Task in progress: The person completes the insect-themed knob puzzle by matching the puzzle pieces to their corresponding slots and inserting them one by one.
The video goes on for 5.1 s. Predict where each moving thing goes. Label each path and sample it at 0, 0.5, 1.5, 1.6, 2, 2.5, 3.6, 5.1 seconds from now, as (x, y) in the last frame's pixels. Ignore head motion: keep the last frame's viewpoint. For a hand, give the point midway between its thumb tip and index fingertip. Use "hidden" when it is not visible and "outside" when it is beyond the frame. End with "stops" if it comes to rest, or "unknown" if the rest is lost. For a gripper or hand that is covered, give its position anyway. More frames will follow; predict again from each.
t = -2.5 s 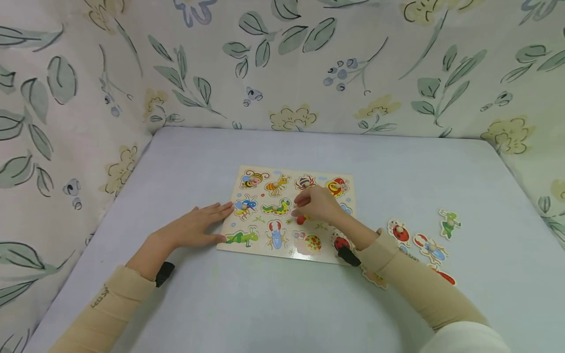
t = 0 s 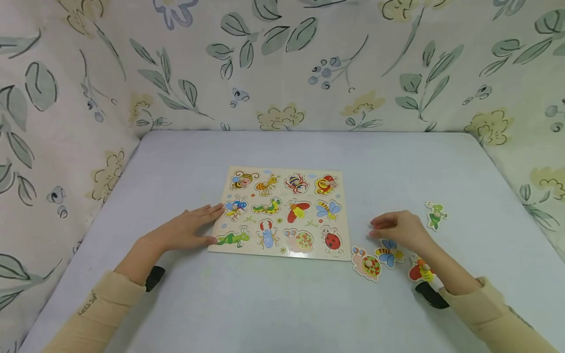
red-winged firefly puzzle piece: (423, 271) (423, 271) (424, 272) (423, 271) (424, 271) (423, 271) (418, 268) (386, 246)
right hand: (371, 232) (387, 237) (422, 263) (422, 265) (423, 269) (425, 269) (421, 266) (389, 245)

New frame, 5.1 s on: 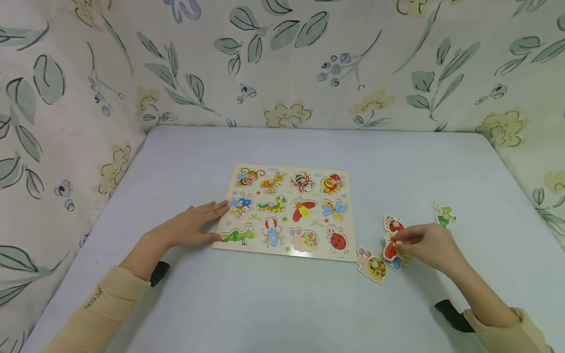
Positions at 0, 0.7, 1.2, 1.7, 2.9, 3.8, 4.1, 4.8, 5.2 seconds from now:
red-winged firefly puzzle piece: (395, 249) (382, 242) (373, 239) (363, 232) (330, 224) (307, 211) (300, 211) stops
right hand: (396, 247) (383, 241) (374, 236) (363, 230) (330, 220) (308, 207) (301, 205) stops

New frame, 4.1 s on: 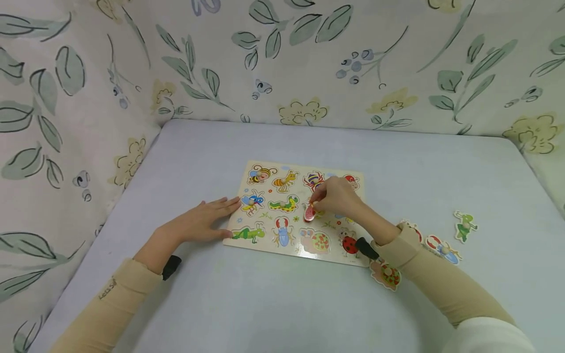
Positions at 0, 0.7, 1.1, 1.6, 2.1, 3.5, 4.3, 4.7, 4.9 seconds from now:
right hand: (314, 206) (311, 209) (312, 209) (323, 210) (350, 216) (403, 251) (413, 266) stops

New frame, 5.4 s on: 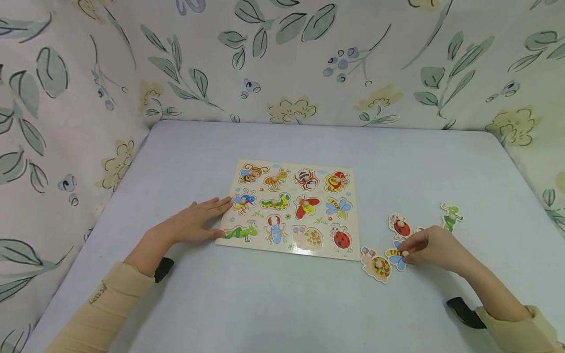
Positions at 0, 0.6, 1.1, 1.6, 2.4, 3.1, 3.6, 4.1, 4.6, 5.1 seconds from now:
blue-winged dragonfly puzzle piece: (398, 255) (398, 253) (392, 242) (384, 231) (365, 220) (349, 214) (337, 207) stops
right hand: (402, 259) (404, 257) (397, 247) (389, 236) (369, 223) (356, 218) (343, 210) (339, 207) stops

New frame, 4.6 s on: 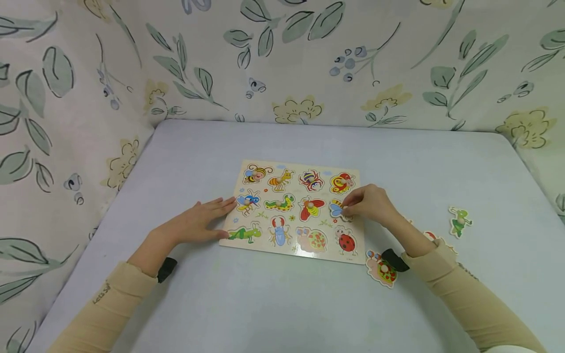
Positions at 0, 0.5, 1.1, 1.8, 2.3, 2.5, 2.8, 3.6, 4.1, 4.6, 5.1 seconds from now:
right hand: (344, 211) (342, 211) (343, 212) (366, 212) (390, 219) (404, 220) (416, 221) (465, 213) (459, 223) (459, 224) (460, 218)

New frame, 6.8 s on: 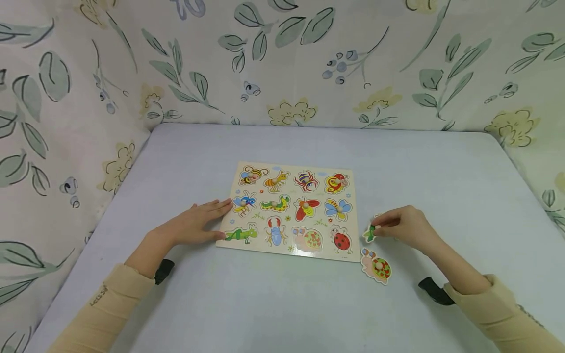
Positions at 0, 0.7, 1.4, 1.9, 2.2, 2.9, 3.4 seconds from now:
green mantis puzzle piece: (371, 230) (349, 237) (330, 237) (316, 239) (308, 237) (278, 237) (264, 237)
right hand: (374, 232) (352, 237) (334, 238) (321, 240) (313, 240) (282, 239) (268, 238)

